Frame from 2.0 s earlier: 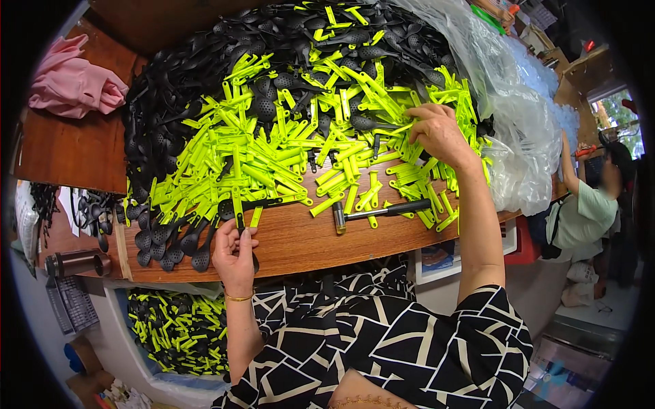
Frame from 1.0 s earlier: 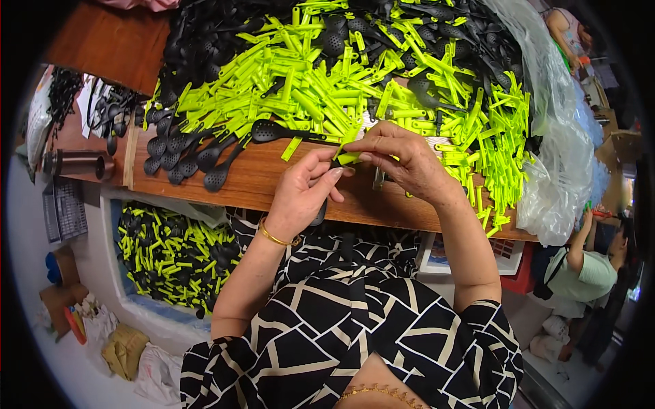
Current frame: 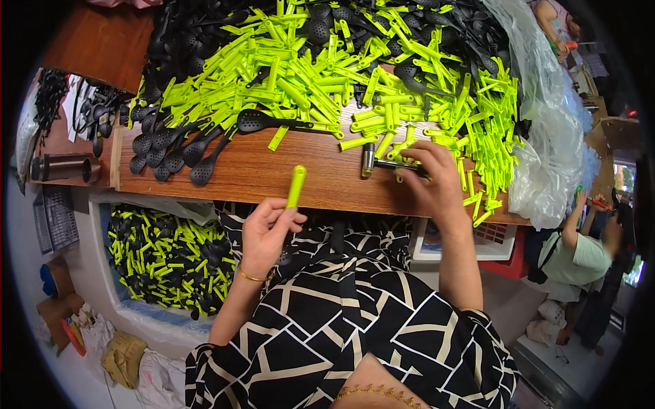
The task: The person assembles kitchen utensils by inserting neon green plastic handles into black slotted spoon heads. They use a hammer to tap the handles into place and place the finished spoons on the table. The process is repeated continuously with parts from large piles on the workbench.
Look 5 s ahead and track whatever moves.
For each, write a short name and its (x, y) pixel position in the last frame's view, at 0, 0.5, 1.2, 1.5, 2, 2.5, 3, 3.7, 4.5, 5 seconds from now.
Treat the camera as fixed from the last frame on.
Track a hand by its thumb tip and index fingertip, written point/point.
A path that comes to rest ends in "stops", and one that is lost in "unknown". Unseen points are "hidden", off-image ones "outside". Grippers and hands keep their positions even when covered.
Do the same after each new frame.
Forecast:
small hammer with black grip: (394, 166) (378, 161) (346, 171) (359, 171) (347, 176) (347, 176) (347, 176) (347, 176) (292, 204) (344, 181)
black slotted spoon with green handle base: (290, 215) (291, 213) (293, 213) (265, 223) hidden hidden hidden hidden hidden hidden
neon green handle cover: (296, 187) (291, 183) (293, 183) (265, 194) hidden hidden hidden hidden hidden hidden
black slotted spoon with green handle base: (278, 123) (278, 123) (278, 123) (278, 123) (278, 123) (323, 143) (307, 149) (305, 186) (275, 211) (256, 213)
neon green handle cover: (277, 137) (277, 137) (277, 137) (277, 137) (280, 152) (358, 154) (327, 146) (318, 163) (274, 180) (252, 189)
left hand: (292, 211)/(293, 206) (291, 205)/(304, 215) (294, 211)/(300, 209) (268, 222)/(264, 210) (223, 191)/(219, 175) (321, 151)/(320, 137) (306, 155)/(305, 144) (308, 184)/(308, 181) (281, 209)/(291, 213) (259, 215)/(259, 207)
right hand: (400, 174)/(406, 153) (402, 183)/(400, 165) (379, 188)/(364, 175) (387, 186)/(377, 170) (295, 150)/(278, 148) (368, 164)/(359, 148) (336, 148)/(330, 138) (324, 171)/(323, 123) (340, 192)/(316, 184) (377, 184)/(366, 168)

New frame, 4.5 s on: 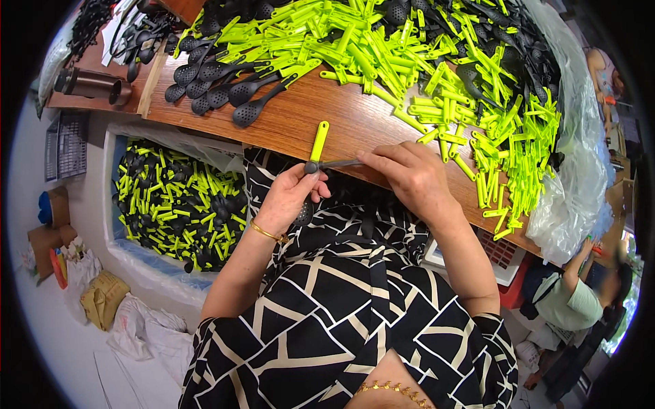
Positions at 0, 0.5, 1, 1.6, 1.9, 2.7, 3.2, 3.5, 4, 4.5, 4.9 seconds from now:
small hammer with black grip: (348, 163) (401, 156) (454, 159) stops
black slotted spoon with green handle base: (310, 174) (289, 172) hidden hidden hidden hidden hidden hidden hidden hidden hidden
neon green handle cover: (319, 141) (292, 146) hidden hidden hidden hidden hidden hidden hidden hidden hidden
black slotted spoon with green handle base: (267, 98) (267, 98) (267, 98) (267, 98) (280, 87) (301, 100) (343, 128) (356, 146) (352, 151) stops
neon green handle cover: hidden hidden hidden hidden hidden (453, 125) (384, 110) (377, 116) (374, 123) (375, 130) (379, 134)
left hand: (318, 172)/(326, 179) (293, 174)/(294, 166) (205, 217)/(194, 210) (316, 125)/(324, 114) (280, 103)/(281, 94) (306, 105)/(301, 93) (347, 131)/(353, 117) (365, 145)/(371, 131) (363, 148)/(365, 138) stops
right hand: (389, 168)/(370, 152) (419, 172)/(414, 154) (429, 109)/(426, 97) (486, 131)/(484, 121) (444, 112)/(446, 109) (448, 121)/(450, 106) (378, 118)/(386, 89) (375, 126)/(378, 88) (373, 130)/(380, 86) (377, 135)/(374, 93) (376, 141)/(373, 102)

